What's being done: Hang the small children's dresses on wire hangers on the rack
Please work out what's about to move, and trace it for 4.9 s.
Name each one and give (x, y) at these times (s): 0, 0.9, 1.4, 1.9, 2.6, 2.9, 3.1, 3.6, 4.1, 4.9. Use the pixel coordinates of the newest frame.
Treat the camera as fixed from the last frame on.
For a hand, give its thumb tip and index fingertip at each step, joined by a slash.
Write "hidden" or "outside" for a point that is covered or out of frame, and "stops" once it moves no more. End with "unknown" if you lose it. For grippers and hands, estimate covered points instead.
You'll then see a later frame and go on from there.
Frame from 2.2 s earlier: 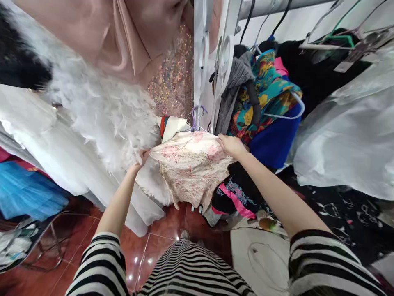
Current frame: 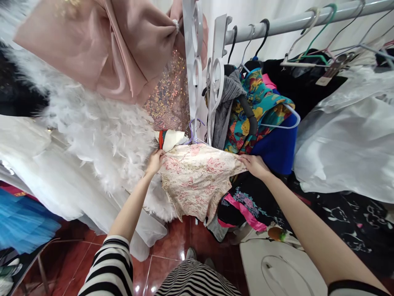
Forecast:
purple hanger: (193, 140) (193, 140) (193, 140) (193, 140) (193, 140) (193, 140) (193, 140) (193, 140) (193, 140) (187, 133)
left hand: (162, 156)/(166, 156) (163, 156)/(166, 157) (164, 155)/(167, 156) (173, 153)/(178, 149) (172, 152)/(173, 149) (161, 156)/(163, 160) (160, 156)/(160, 161) (156, 162)/(157, 159) (156, 163)/(160, 157) (165, 146)/(168, 145)
right hand: (236, 158)/(234, 163) (211, 159)/(210, 146) (229, 154)/(223, 157) (229, 157)/(221, 156) (233, 155)/(229, 157) (237, 160)/(231, 158) (240, 160)/(232, 157) (222, 161)/(222, 151) (210, 166)/(209, 154) (197, 137)/(196, 140)

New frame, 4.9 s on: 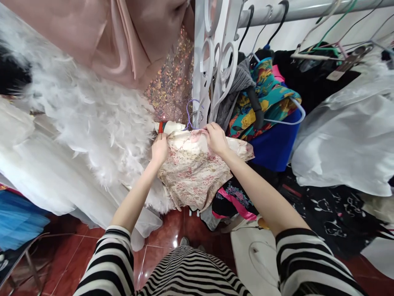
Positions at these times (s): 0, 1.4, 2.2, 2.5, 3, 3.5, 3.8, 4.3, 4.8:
cream dress with pink floral print: (194, 166) (180, 198) (222, 294) (252, 250) (197, 193) (189, 177) (193, 170) (201, 165) (202, 165)
purple hanger: (189, 125) (174, 158) (204, 174) (240, 165) (184, 145) (187, 137) (201, 129) (209, 120) (212, 118)
pale blue wire hanger: hidden (218, 149) (209, 150) (230, 141) (232, 139) (262, 146) (247, 172) (224, 147) (221, 154)
left hand: (165, 139)/(168, 137) (184, 160)/(182, 169) (214, 174)/(195, 187) (252, 161)/(227, 176) (187, 143)/(180, 153) (189, 135)/(185, 141) (201, 130)/(198, 133) (210, 120)/(210, 126) (215, 116)/(211, 119)
right hand: (199, 129)/(198, 133) (184, 158)/(181, 156) (220, 147)/(216, 148) (235, 137)/(231, 139) (252, 134)/(248, 136) (300, 149)/(302, 158) (286, 159)/(284, 165) (246, 154)/(239, 151) (235, 156)/(225, 151)

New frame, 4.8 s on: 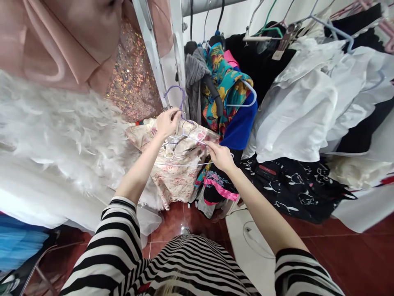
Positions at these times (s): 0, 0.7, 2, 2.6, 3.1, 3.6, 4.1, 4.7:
cream dress with pink floral print: (176, 160) (178, 159) (177, 168) (179, 168) (177, 168) (178, 167) stops
purple hanger: (179, 113) (180, 107) (173, 130) (176, 131) stops
pale blue wire hanger: (190, 148) (186, 147) (177, 147) stops
left hand: (180, 112)/(178, 115) (181, 101)/(174, 114) (156, 141)/(163, 139) (154, 142)/(154, 146) (157, 140)/(158, 145) (148, 143)/(152, 145) (144, 144)/(144, 148) (140, 150)/(144, 150)
right hand: (205, 147)/(198, 143) (207, 147)/(199, 142) (195, 141)/(196, 141) (190, 136)/(192, 136) (192, 135)/(189, 136) (197, 141)/(196, 138) (203, 139)/(199, 137) (191, 139)/(190, 133)

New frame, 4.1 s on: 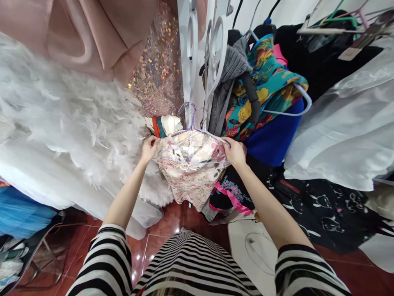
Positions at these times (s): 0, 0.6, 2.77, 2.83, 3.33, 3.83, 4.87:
left hand: (158, 139)/(158, 144) (154, 145)/(157, 146) (145, 147)/(148, 147) (145, 147)/(148, 147) (148, 147)/(150, 147) (148, 150)/(151, 148) (154, 151)/(158, 140)
right hand: (223, 142)/(218, 140) (210, 141)/(209, 134) (235, 153)/(233, 154) (234, 155)/(232, 154) (236, 155)/(232, 149) unknown

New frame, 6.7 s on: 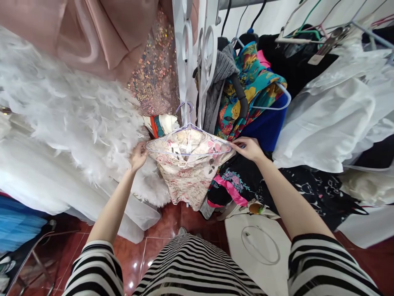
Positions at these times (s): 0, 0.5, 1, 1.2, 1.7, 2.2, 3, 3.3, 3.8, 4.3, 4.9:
cream dress with pink floral print: (189, 165) (189, 165) (188, 165) (188, 165) (188, 165) (185, 163) (184, 162) (183, 163) (184, 164) (190, 168) (197, 173)
left hand: (147, 149)/(147, 143) (147, 151)/(147, 146) (150, 155)/(147, 143) (156, 154)/(157, 141) (157, 146)/(163, 139) (156, 146)/(162, 139) (156, 148)/(163, 140) (155, 148)/(163, 140) (155, 148)/(163, 139) (158, 151)/(164, 140) (161, 156)/(165, 140)
right hand: (228, 144)/(229, 147) (227, 142)/(231, 143) (222, 145)/(217, 143) (209, 144)/(203, 136) (205, 137)/(199, 132) (204, 136)/(199, 133) (204, 137)/(199, 133) (203, 136)/(199, 133) (204, 137)/(199, 133) (208, 140)/(201, 133) (210, 146)/(202, 132)

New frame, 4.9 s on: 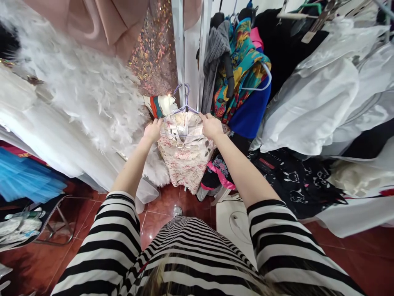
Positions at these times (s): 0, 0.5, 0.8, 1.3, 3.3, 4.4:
cream dress with pink floral print: (187, 151) (183, 148) (179, 146) (169, 142) (169, 123) (169, 123)
cream garment with red and green striped trim: (161, 106) (163, 105) (164, 104) (155, 95) (174, 162) (186, 156)
left hand: (156, 133)/(162, 120) (158, 110)/(157, 102) (158, 104)/(158, 101) (140, 71)/(134, 71) (154, 138)/(156, 139) (179, 169)/(183, 148)
right hand: (202, 128)/(196, 115) (200, 126)/(196, 113) (198, 127)/(195, 114) (169, 116)/(165, 111) (172, 179)/(172, 180) (193, 148)/(191, 136)

